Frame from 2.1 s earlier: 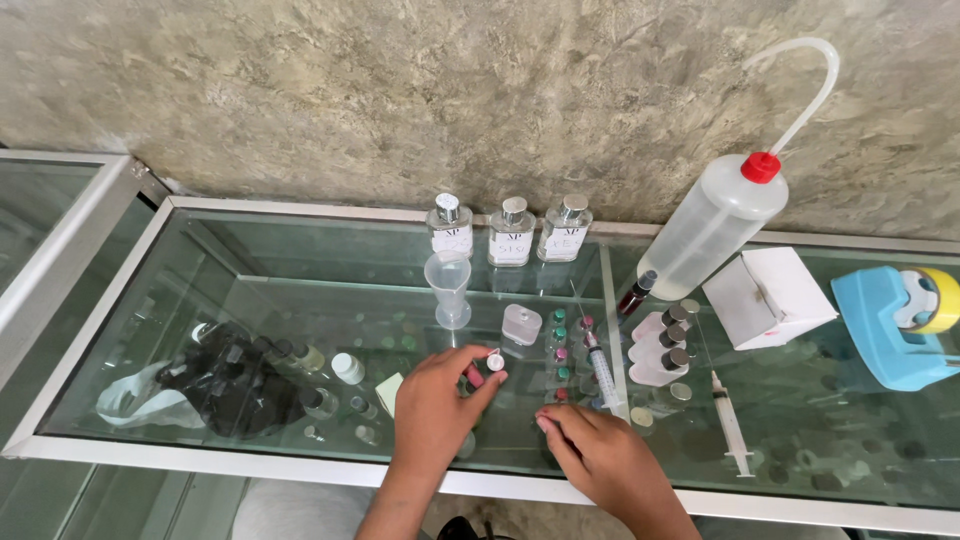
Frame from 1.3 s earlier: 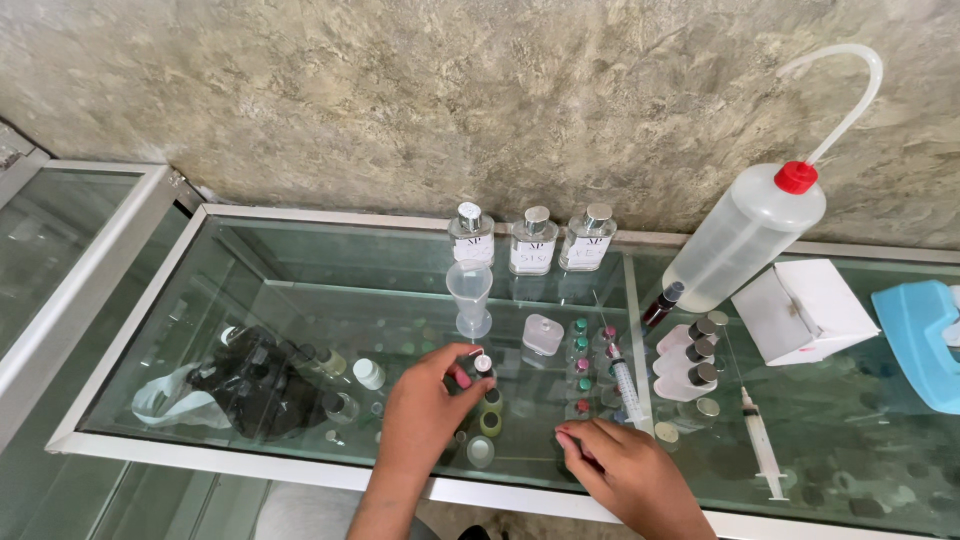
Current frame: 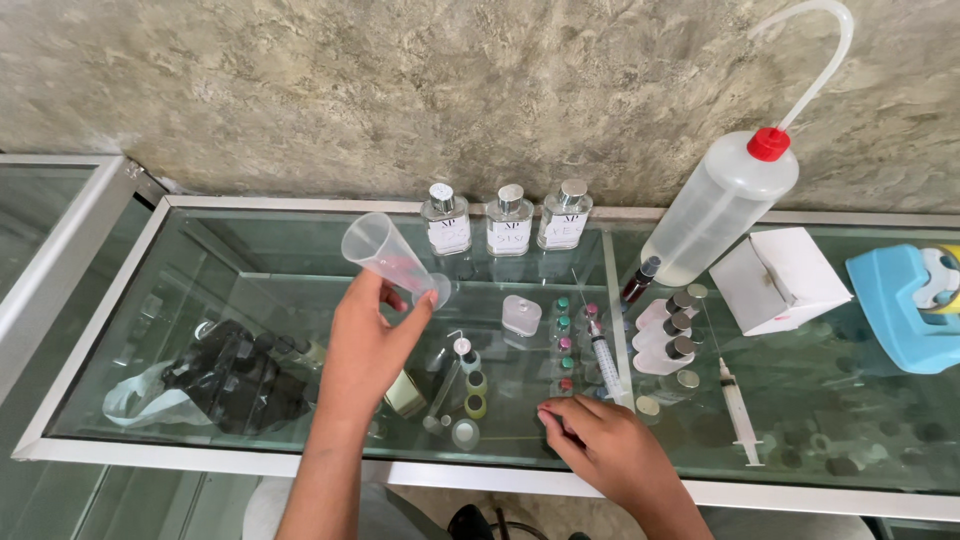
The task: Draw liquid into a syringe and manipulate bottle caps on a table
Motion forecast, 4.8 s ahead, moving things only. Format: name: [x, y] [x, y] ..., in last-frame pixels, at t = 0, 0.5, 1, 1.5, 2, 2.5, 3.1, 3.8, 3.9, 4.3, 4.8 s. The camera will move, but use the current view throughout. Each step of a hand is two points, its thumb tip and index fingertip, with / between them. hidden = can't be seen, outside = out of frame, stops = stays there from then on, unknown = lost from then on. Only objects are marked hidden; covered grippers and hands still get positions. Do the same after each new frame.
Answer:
clear plastic measuring cup: [393, 258] [540, 219] [628, 222] [624, 227] [626, 230] stops
small frosted uncapped bottle: [521, 315] [521, 315] [521, 315] [521, 315] [521, 315] [521, 315] [521, 315] [539, 343] [541, 350] [542, 349] [534, 350]
left hand: [429, 299]/[419, 286] [562, 268]/[547, 262] [626, 260]/[606, 238] [613, 258]/[605, 225] [611, 262]/[607, 226] [604, 263]/[601, 264] [535, 327]/[534, 297] [520, 354]/[521, 350] [519, 364]/[521, 358] [519, 366]/[525, 351] outside
right hand: [549, 422]/[544, 413] [553, 423]/[550, 416] [551, 423]/[545, 415] [554, 418]/[555, 420] [554, 417]/[557, 419] [554, 418]/[553, 418] [549, 422]/[569, 431] [552, 418]/[564, 416] [552, 418]/[568, 424] stops

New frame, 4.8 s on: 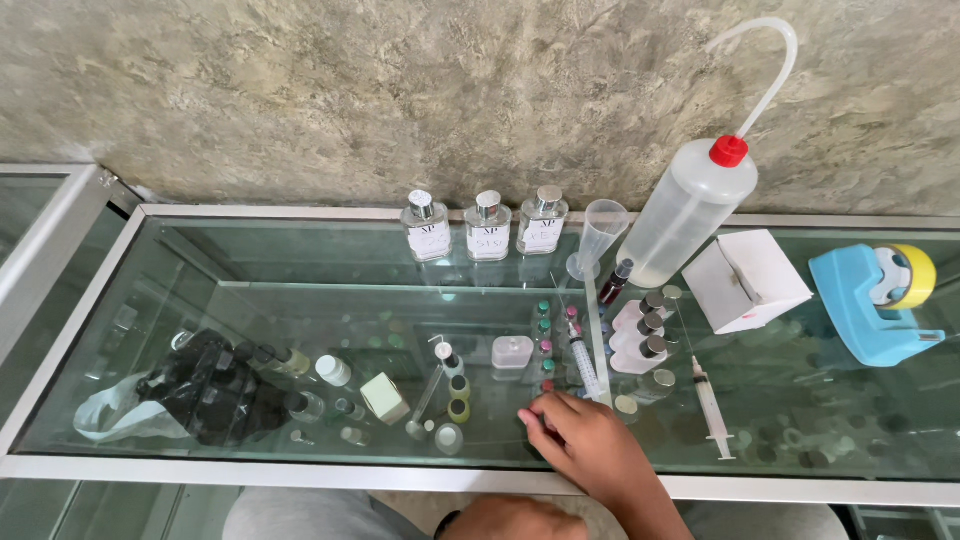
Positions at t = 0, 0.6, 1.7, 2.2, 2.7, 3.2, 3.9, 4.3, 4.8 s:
spray pump head with dip tube: [444, 351] [444, 351] [444, 351] [463, 356] [464, 357] [471, 356] stops
left hand: outside [420, 380]/[397, 403] [427, 371]/[424, 345] [473, 373]/[460, 354] [464, 375]/[463, 349] [470, 374]/[466, 351] [470, 375]/[463, 355] [473, 373]/[465, 354] [477, 366]/[465, 348]

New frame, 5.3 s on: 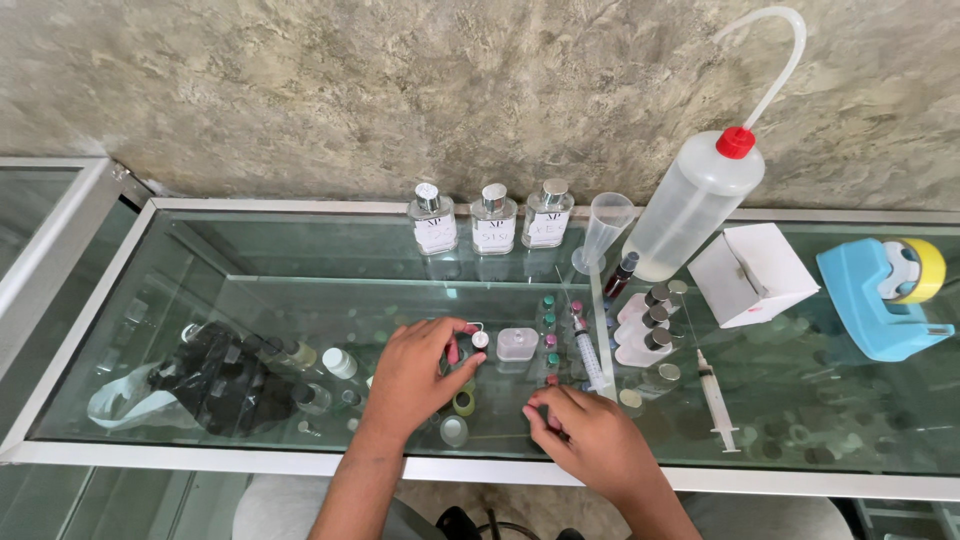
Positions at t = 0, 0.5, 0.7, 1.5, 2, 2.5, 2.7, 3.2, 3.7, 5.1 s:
slim dark spray bottle: [619, 276] [619, 276] [619, 276] [619, 278] [588, 341] [561, 386] [558, 393] [565, 386] [571, 391] [561, 387]
syringe with blue markings and long needle: [588, 355] [588, 355] [588, 355] [588, 355] [588, 355] [588, 355] [588, 355] [567, 348] [609, 350] [609, 350]
left hand: [480, 359]/[471, 338] [478, 358]/[469, 340] [478, 357]/[469, 339] [477, 360]/[473, 334] [478, 361]/[468, 338] [482, 407]/[444, 400] [512, 419]/[488, 421] [564, 406]/[568, 372] [564, 396]/[574, 371] [557, 396]/[565, 371]
right hand: [533, 414]/[536, 413] [553, 414]/[552, 410] [621, 354]/[630, 338] [625, 269]/[637, 262] [596, 346]/[608, 330] [560, 396]/[562, 375] [551, 410]/[553, 386] [566, 416]/[567, 383] [589, 420]/[577, 376] [555, 414]/[572, 377]

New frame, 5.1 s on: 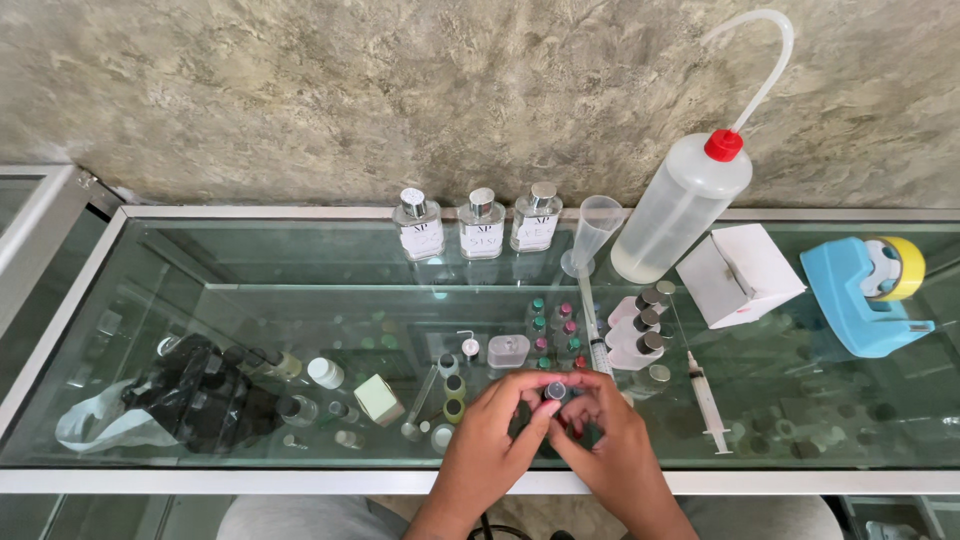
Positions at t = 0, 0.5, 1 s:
left hand: [551, 407]/[558, 380] [563, 399]/[585, 369] [564, 404]/[582, 380]
right hand: [548, 423]/[564, 384] [557, 413]/[567, 424] [558, 416]/[562, 426]

